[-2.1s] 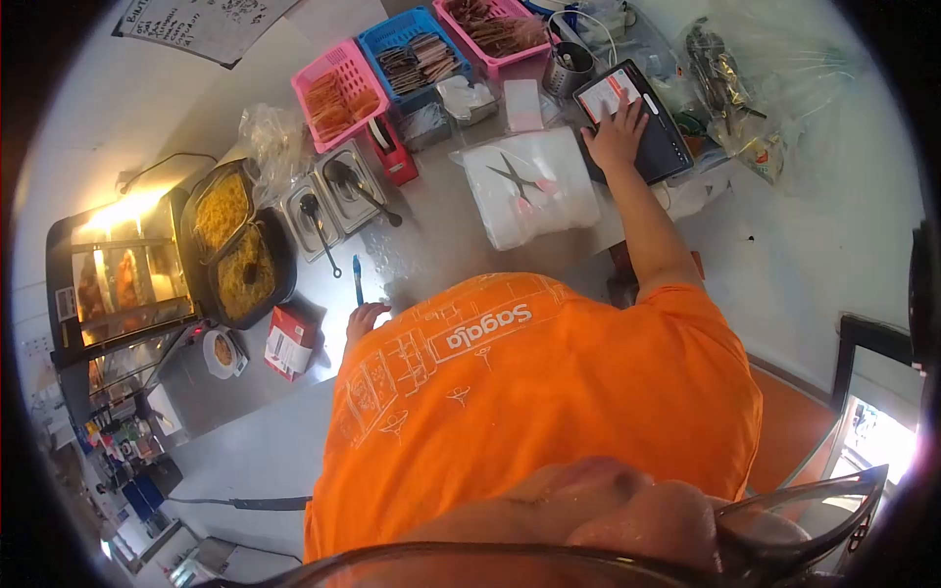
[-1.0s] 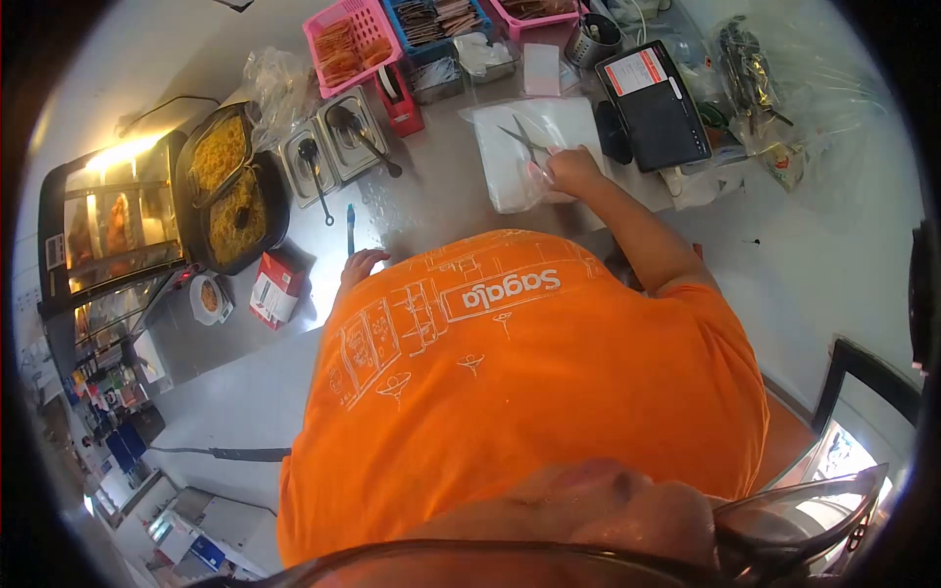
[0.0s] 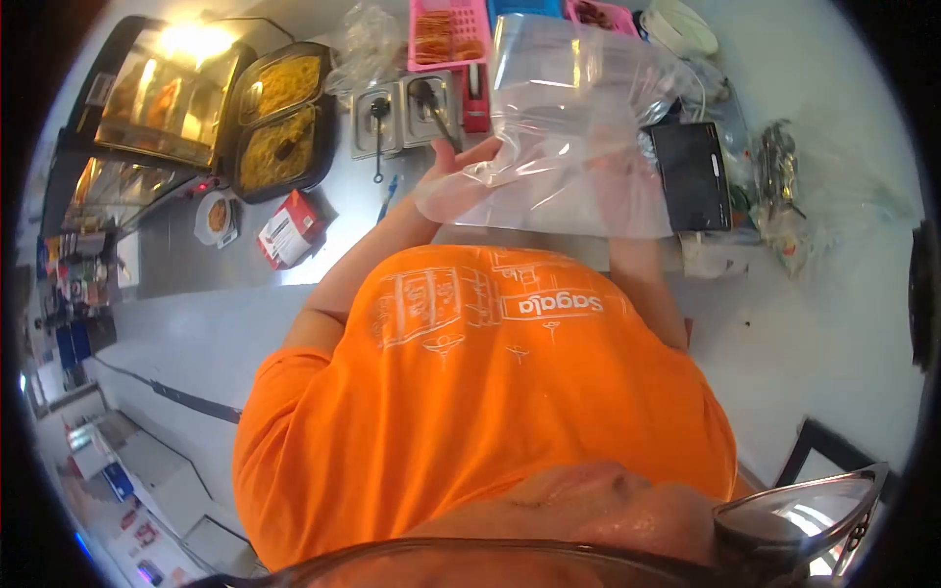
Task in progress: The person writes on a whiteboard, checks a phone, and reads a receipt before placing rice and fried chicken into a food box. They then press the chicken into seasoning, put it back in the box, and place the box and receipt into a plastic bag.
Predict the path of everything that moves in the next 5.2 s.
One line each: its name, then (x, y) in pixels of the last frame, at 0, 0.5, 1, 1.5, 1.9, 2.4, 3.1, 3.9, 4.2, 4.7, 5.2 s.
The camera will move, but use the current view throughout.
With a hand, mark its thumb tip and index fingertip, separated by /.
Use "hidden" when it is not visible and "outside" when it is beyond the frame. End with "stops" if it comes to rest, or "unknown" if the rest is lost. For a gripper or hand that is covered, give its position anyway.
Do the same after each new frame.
clear plastic bag: (566, 132) (491, 215) (361, 302) (410, 324) (393, 315) (386, 316) (374, 317) (329, 264) (312, 264) (301, 259) (283, 239)
red food box with white label: (290, 229) (290, 229) (290, 229) (290, 229) (290, 229) (290, 229) (290, 229) (290, 229) (286, 232) (252, 226) (292, 241)
left hand: (470, 140)/(534, 137) (362, 195)/(410, 191) (365, 311)/(367, 315) (334, 262)/(335, 262) (362, 254)/(365, 231) (398, 301)/(401, 292) (301, 260)/(312, 263) (287, 275)/(290, 266) (287, 288)/(286, 270) (269, 265)/(266, 225) (257, 266)/(252, 219)
right hand: (653, 147)/(632, 125) (619, 227)/(600, 220) (394, 323)/(401, 329) (472, 381)/(493, 382) (449, 372)/(465, 377) (432, 417)/(443, 416) (471, 380)/(465, 376) (343, 219)/(342, 206) (295, 237)/(256, 231) (250, 258)/(242, 194) (301, 257)/(263, 232)

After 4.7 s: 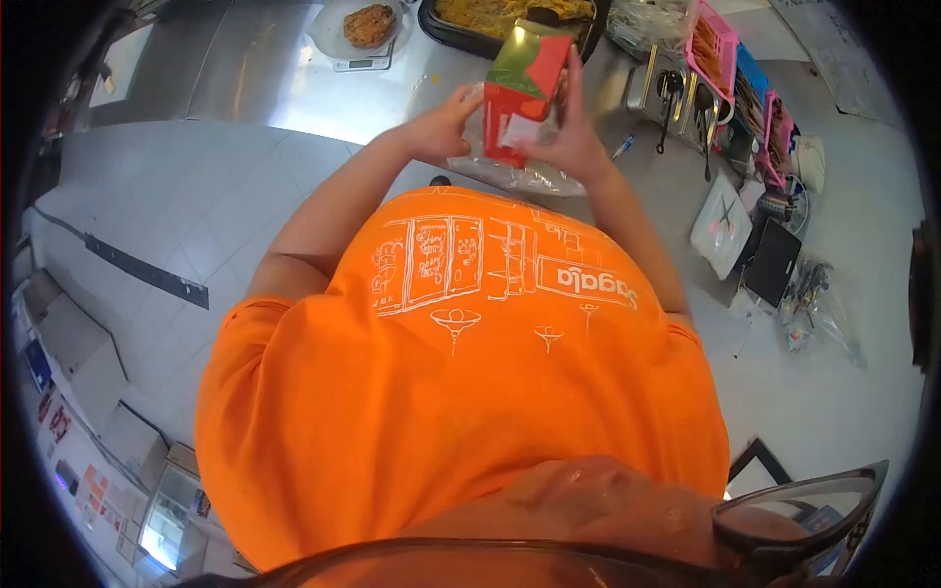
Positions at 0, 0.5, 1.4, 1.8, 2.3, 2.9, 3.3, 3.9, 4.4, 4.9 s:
clear plastic bag: (522, 165) (528, 132) (594, 146) (553, 111) (570, 129) (588, 127) (580, 157) (562, 164) (565, 169) (536, 169)
red food box with white label: (523, 96) (526, 138) stops
left hand: (462, 145)/(490, 91) (455, 140)/(501, 77) (487, 93)/(502, 51) (491, 80)/(490, 43) (526, 103)/(511, 63) (484, 150)/(505, 66) (494, 188)/(521, 102) (473, 192)/(500, 109) (479, 196)/(506, 118) (468, 181)/(476, 104)
right hand: (515, 143)/(566, 55) (531, 166)/(506, 106) (667, 161)/(670, 161) (755, 171)/(755, 170) (755, 153)/(755, 156) (823, 193)/(822, 192) (437, 153)/(423, 139) (434, 155)/(424, 146) (441, 158)/(439, 158) (560, 173)/(573, 133)

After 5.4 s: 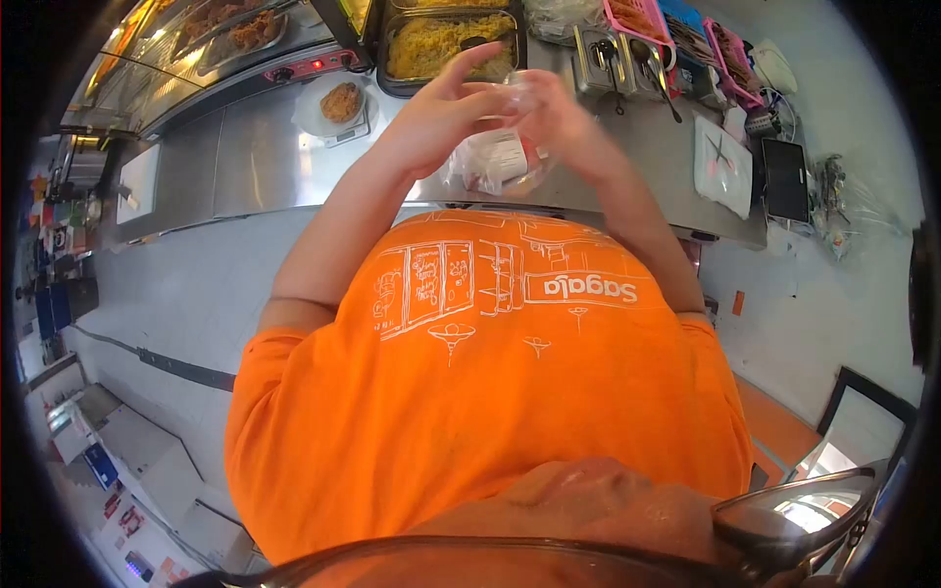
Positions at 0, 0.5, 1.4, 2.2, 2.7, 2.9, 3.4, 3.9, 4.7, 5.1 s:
clear plastic bag: (497, 147) (555, 145) (550, 82) (505, 148) (484, 166) (493, 166) (506, 170) (513, 139) (506, 146) (514, 143)
red food box with white label: (500, 156) (528, 172) (584, 92) (537, 123) (525, 141) (530, 140) (523, 141) (514, 167) stops
thin white cable tie: hidden hidden hidden hidden (706, 61) (690, 57) (517, 138) (520, 148) stops
left hand: (508, 100)/(504, 54) (537, 91)/(559, 123) (604, 17)/(609, 32) (560, 133)/(557, 122) (522, 152)/(524, 151) (522, 153)/(528, 153) (513, 159)/(523, 146) (516, 150)/(511, 146) (514, 156)/(512, 157) (514, 153)/(513, 150)
right hand: (532, 103)/(525, 86) (705, 67)/(735, 20) (615, 112)/(668, 56) (680, 72)/(676, 71) (702, 65)/(701, 66) (688, 67)/(684, 65) (522, 151)/(518, 143) (524, 151)/(528, 149) (527, 152)/(525, 148) (530, 158)/(527, 156)

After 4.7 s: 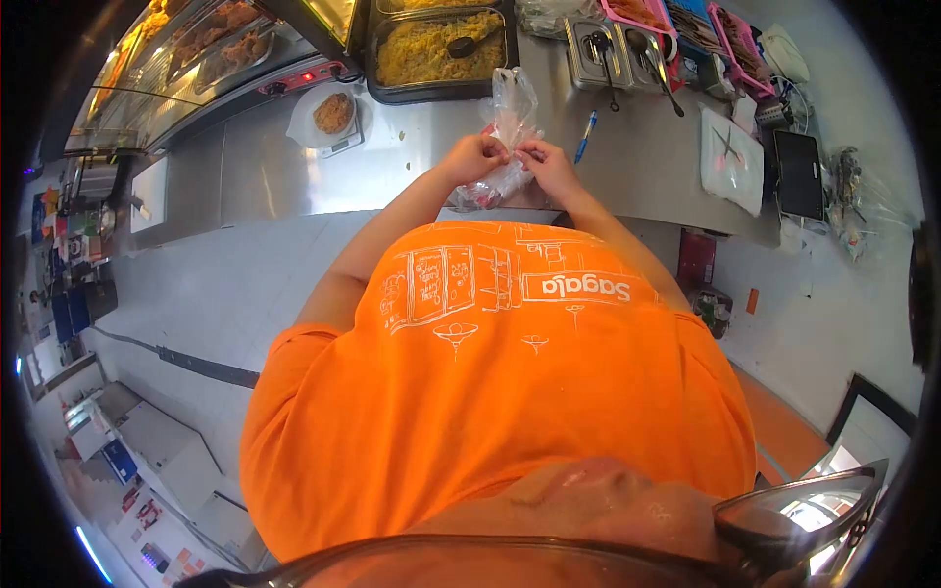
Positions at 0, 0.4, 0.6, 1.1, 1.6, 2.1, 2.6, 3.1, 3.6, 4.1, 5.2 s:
clear plastic bag: (503, 147) (510, 144) (503, 136) (455, 133) (474, 134) stops
red food box with white label: (494, 176) (494, 176) (512, 156) (469, 178) (465, 141) stops
white paper receipt: hidden hidden hidden outside outside (752, 492) (563, 226) (453, 192) (497, 168) (527, 136) (488, 180)
left hand: (504, 160)/(503, 161) (504, 157)/(503, 154) (505, 171)/(506, 156) (563, 246)/(583, 227) (640, 367)/(681, 365) (683, 410)/(682, 394) (520, 157)/(518, 163) (430, 196)/(426, 195) (471, 187)/(465, 185) (497, 155)/(496, 134) (488, 184)/(493, 174)
right hand: (516, 156)/(515, 151) (518, 162)/(515, 160) (541, 221)/(537, 221) (678, 446)/(669, 436) (718, 571)/(719, 579) (733, 456)/(743, 454) (593, 271)/(587, 258) (692, 79)/(687, 80) (673, 94)/(667, 96) (671, 68)/(678, 74) (517, 180)/(523, 174)

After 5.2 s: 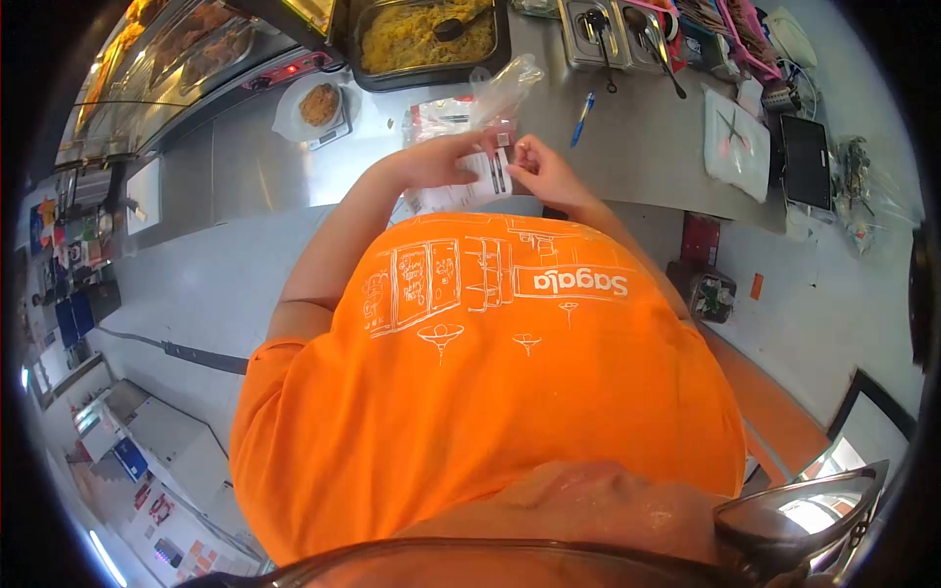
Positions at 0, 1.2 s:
red food box with white label: (459, 123) (480, 128)
white paper receipt: (468, 176) (511, 133)
right hand: (508, 168)/(514, 161) (501, 179)/(491, 189)

